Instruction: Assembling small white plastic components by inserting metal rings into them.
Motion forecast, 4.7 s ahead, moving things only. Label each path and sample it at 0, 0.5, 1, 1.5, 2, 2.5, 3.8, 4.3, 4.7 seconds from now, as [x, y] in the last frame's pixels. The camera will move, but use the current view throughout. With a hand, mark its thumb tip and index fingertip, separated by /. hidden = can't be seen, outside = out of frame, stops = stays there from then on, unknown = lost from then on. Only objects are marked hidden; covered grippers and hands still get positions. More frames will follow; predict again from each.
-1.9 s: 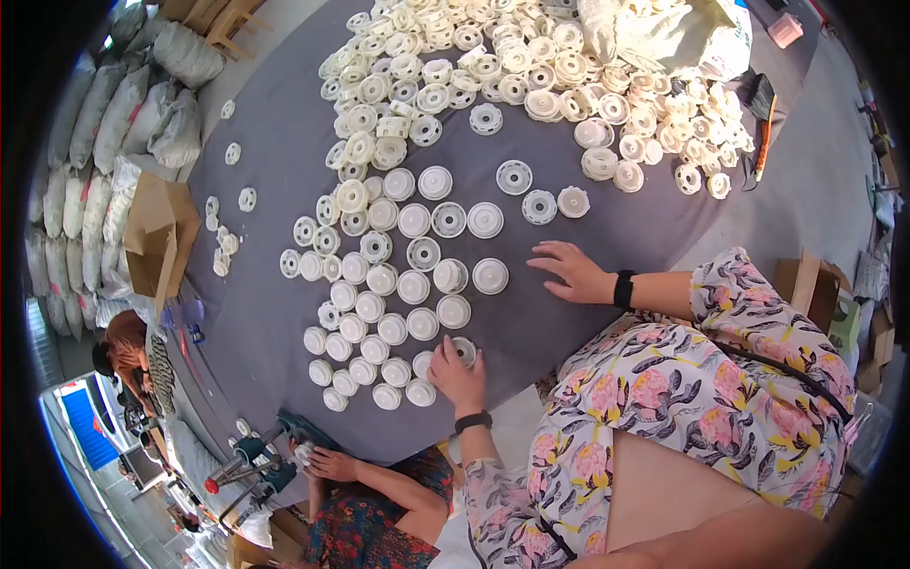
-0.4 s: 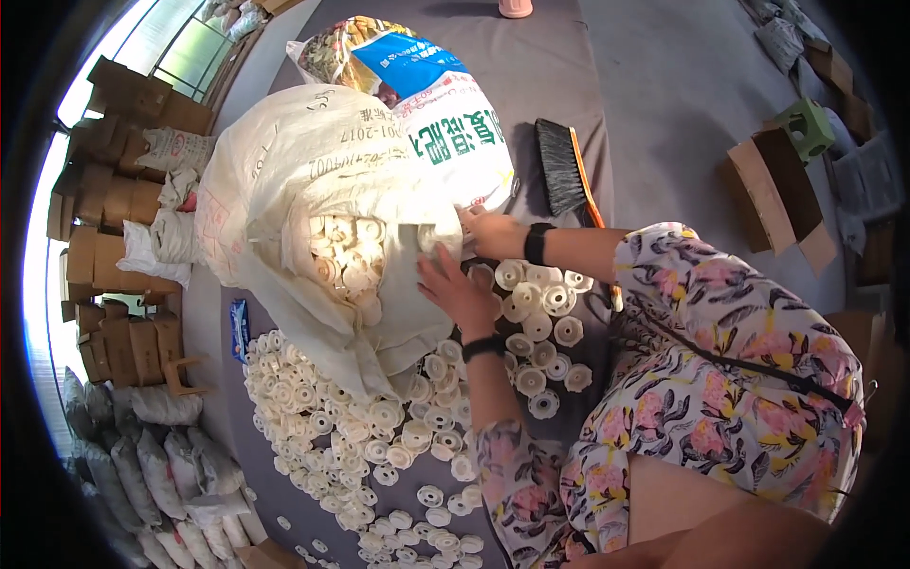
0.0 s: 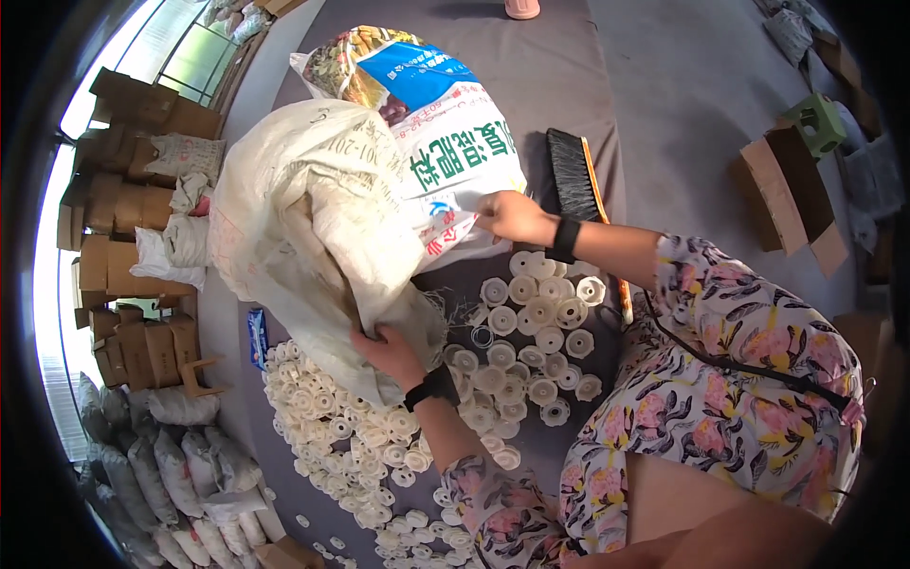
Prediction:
printed white and blue sack: [434, 135] [430, 114] [415, 123] [414, 127] [426, 135] [431, 141] [443, 171] stops
tangled bunch of metal springs: hidden hidden hidden hidden hidden hidden [477, 383] [483, 440] [491, 445]
left hand: [377, 321]/[359, 320] [453, 219]/[439, 208] [429, 232]/[410, 216] [414, 259]/[396, 243] [437, 235]/[424, 215] [453, 276]/[441, 255] [476, 387]/[447, 377] [472, 443]/[446, 442] [490, 448]/[460, 444]
right hand: [481, 223]/[484, 225] [489, 229]/[493, 223] [497, 275]/[495, 265] [501, 273]/[504, 266] [500, 271]/[504, 266] [500, 257]/[504, 252] [476, 377]/[455, 374] [483, 446]/[463, 434] [481, 444]/[474, 427]

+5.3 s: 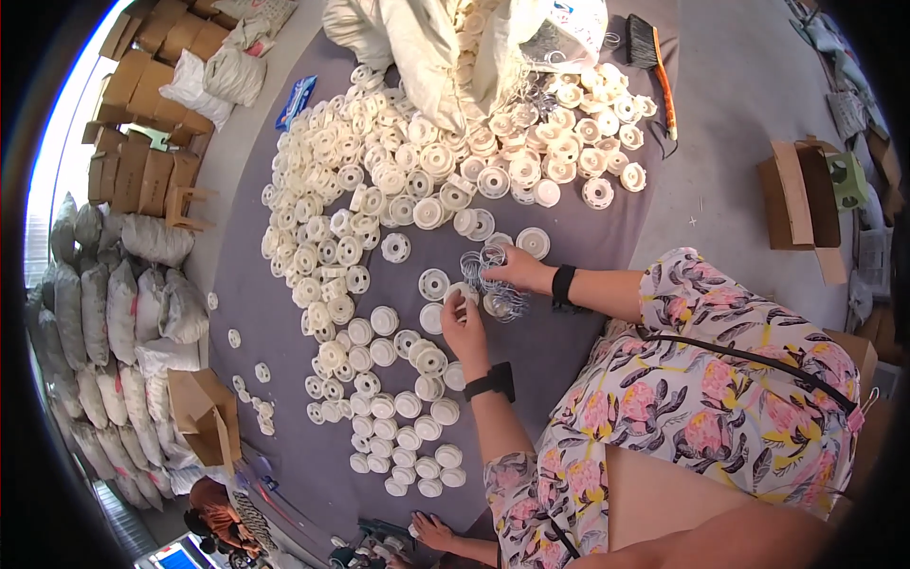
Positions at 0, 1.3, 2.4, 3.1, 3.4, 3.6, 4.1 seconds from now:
tangled bunch of metal springs: [493, 282] [479, 299] [480, 290] stops
white plastic wheel: [461, 297] [377, 388] [443, 377] [517, 334] [503, 332] stops
left hand: [474, 300]/[459, 288] [387, 389]/[363, 389] [452, 371]/[418, 367] [511, 377]/[478, 373] [500, 365]/[483, 362] [495, 334]/[490, 327] [484, 338]/[480, 337]
right hand: [485, 275]/[489, 257] [467, 303]/[470, 283] [451, 359]/[450, 353] [520, 336]/[510, 327] [516, 340]/[498, 321] [506, 336]/[504, 335] [533, 297]/[537, 307]

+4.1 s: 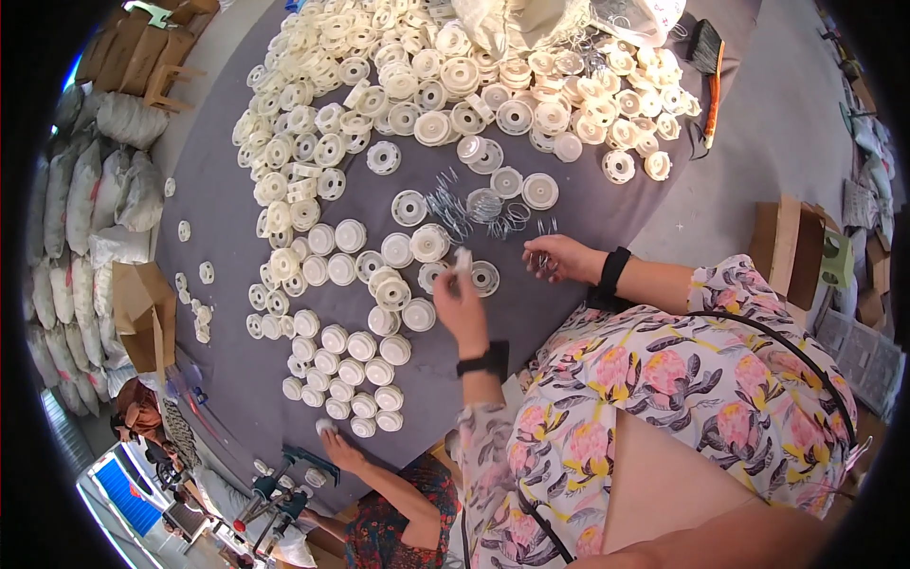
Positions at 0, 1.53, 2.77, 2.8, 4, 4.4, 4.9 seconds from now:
white plastic wheel: [482, 279] [398, 314] stops
white plastic wheel: [432, 277] [432, 277] [470, 309] [470, 310] [494, 278] stops
white plastic wheel: [392, 293] [392, 293] [392, 293] [392, 293] [475, 300] [468, 312] [468, 312]
white plastic wheel: hidden hidden [384, 277] [384, 277] [384, 277] [398, 280] [421, 283]
left hand: [462, 276]/[457, 274] [444, 294]/[414, 282] [483, 309]/[453, 297] [478, 308]/[448, 295] [492, 287]/[468, 272] [421, 279]/[385, 266] [481, 256]/[456, 240]
right hand: [526, 244]/[527, 257] [531, 252]/[527, 257] [559, 287]/[537, 263] [563, 293]/[538, 270] [513, 254]/[511, 255] [494, 232]/[476, 212] [495, 207]/[485, 195]

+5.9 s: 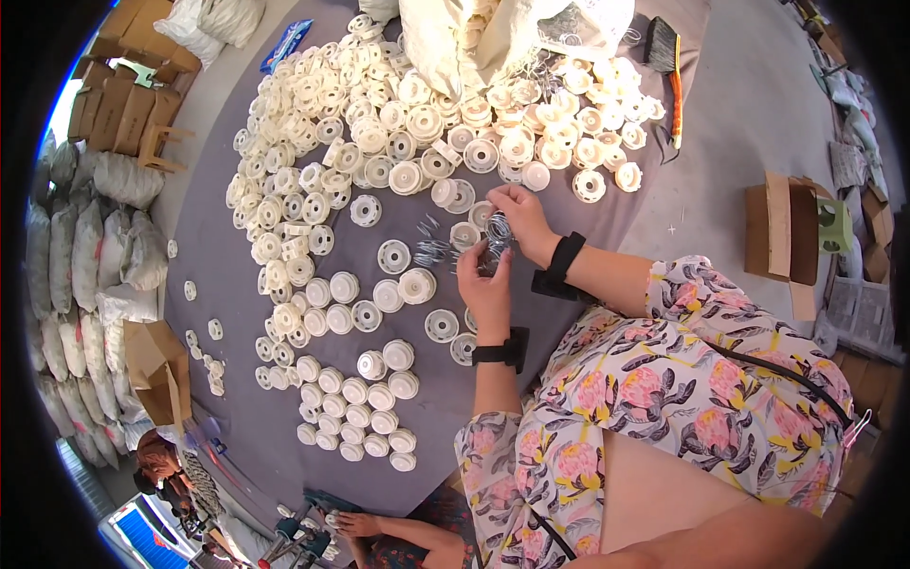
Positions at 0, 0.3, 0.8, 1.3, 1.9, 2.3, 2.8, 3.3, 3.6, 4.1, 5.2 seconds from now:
tangled bunch of metal springs: [495, 236] [496, 238] [491, 243] [473, 238] [479, 247] [484, 243] [466, 248] [477, 254] [473, 242] [468, 244] [453, 234]
left hand: [504, 255]/[484, 243] [503, 267]/[480, 250] [493, 266]/[479, 260] [496, 251]/[474, 248] [457, 259]/[488, 273] [490, 255]/[461, 240] [480, 256]/[445, 240] [452, 245]/[495, 251] [480, 246]/[483, 236] [484, 251]/[468, 248] [477, 316]/[457, 302]
right hand: [488, 195]/[485, 199] [482, 190]/[481, 201] [467, 197]/[470, 210] [469, 220]/[466, 229] [472, 204]/[496, 222] [476, 208]/[499, 222] [473, 220]/[466, 227] [453, 210]/[459, 205] [458, 219]/[479, 215] [474, 241]/[465, 232] [496, 289]/[493, 280]

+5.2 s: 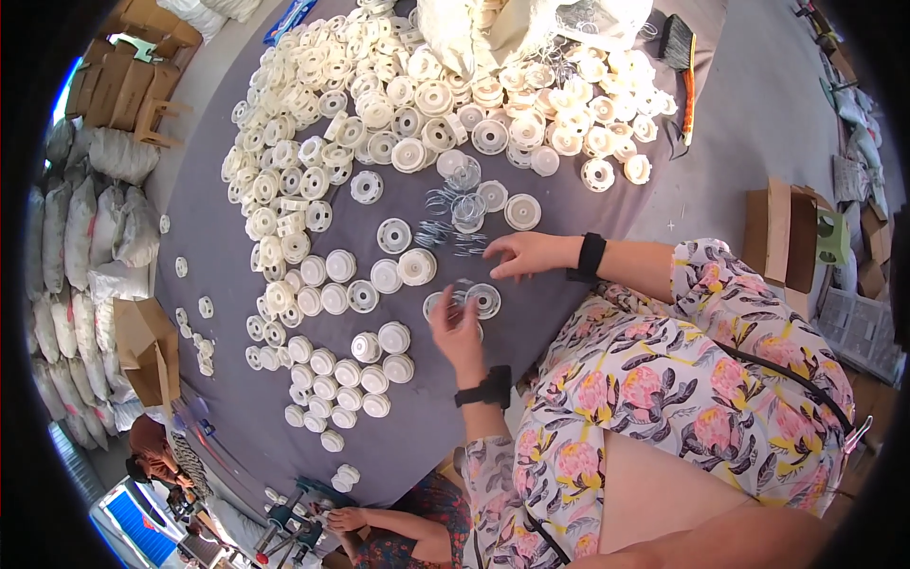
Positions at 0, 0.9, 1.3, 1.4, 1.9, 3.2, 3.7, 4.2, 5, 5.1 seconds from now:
tangled bunch of metal springs: [458, 216] [458, 216] [447, 225] [443, 226] [454, 215] [473, 199] [467, 196] [454, 192] [455, 209] [443, 214]
capped white plastic wheel: [387, 276] [395, 290] [389, 346] stops
white plastic wheel: [367, 188] [367, 188] [367, 188] [367, 188] [367, 188] [367, 188] [367, 188] [367, 188] [370, 221] [366, 220]
left hand: [478, 301]/[457, 285] [411, 292]/[386, 270] [410, 250]/[384, 237] [404, 249]/[378, 237] [444, 223]/[434, 203] [467, 211]/[451, 190] [462, 209]/[446, 186] [433, 202]/[423, 185] [394, 226]/[367, 207] [415, 216]/[396, 198]
right hand: [499, 274]/[495, 265] [482, 253]/[485, 255] [426, 236]/[430, 230] [440, 218]/[441, 215] [462, 195]/[458, 181] [486, 207]/[474, 181] [468, 201]/[460, 177] [455, 175]/[448, 164] [443, 176]/[439, 176] [435, 184]/[430, 180]

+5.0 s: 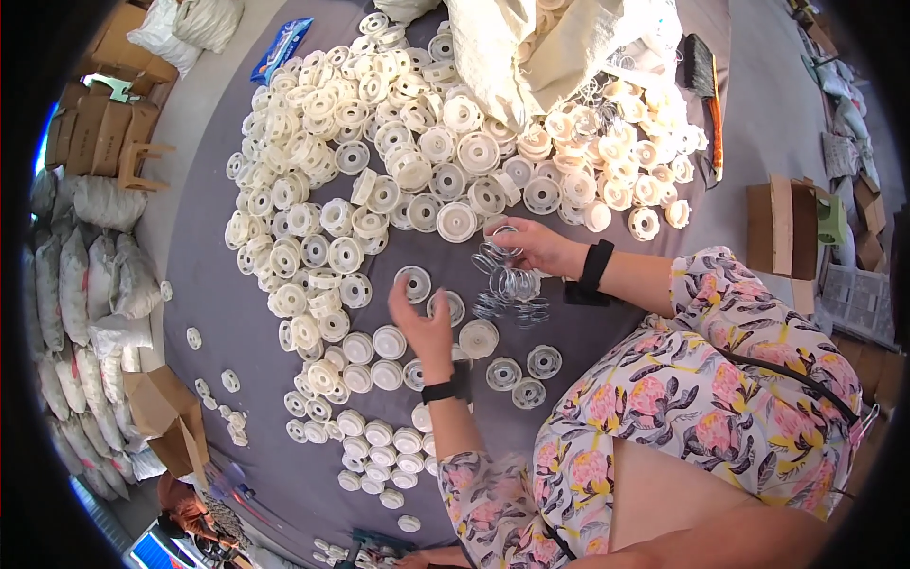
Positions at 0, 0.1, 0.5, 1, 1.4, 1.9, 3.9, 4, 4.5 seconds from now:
tangled bunch of metal springs: [503, 266] [495, 275] [504, 269] [498, 279] [512, 291] [508, 288] [516, 304] stops
left hand: [445, 291]/[413, 273] [471, 283]/[445, 262] [503, 282]/[479, 263] [502, 290]/[477, 281] [510, 308]/[491, 292] [505, 309]/[478, 285] [497, 311]/[516, 317] [504, 312]/[520, 316] [510, 326]/[534, 337]
right hand: [496, 239]/[487, 235] [492, 250]/[480, 241] [507, 239]/[485, 245] [502, 269]/[486, 263] [503, 253]/[491, 263] [493, 269]/[493, 256] [509, 271]/[505, 284] [509, 267]/[504, 279] [509, 244]/[508, 266]

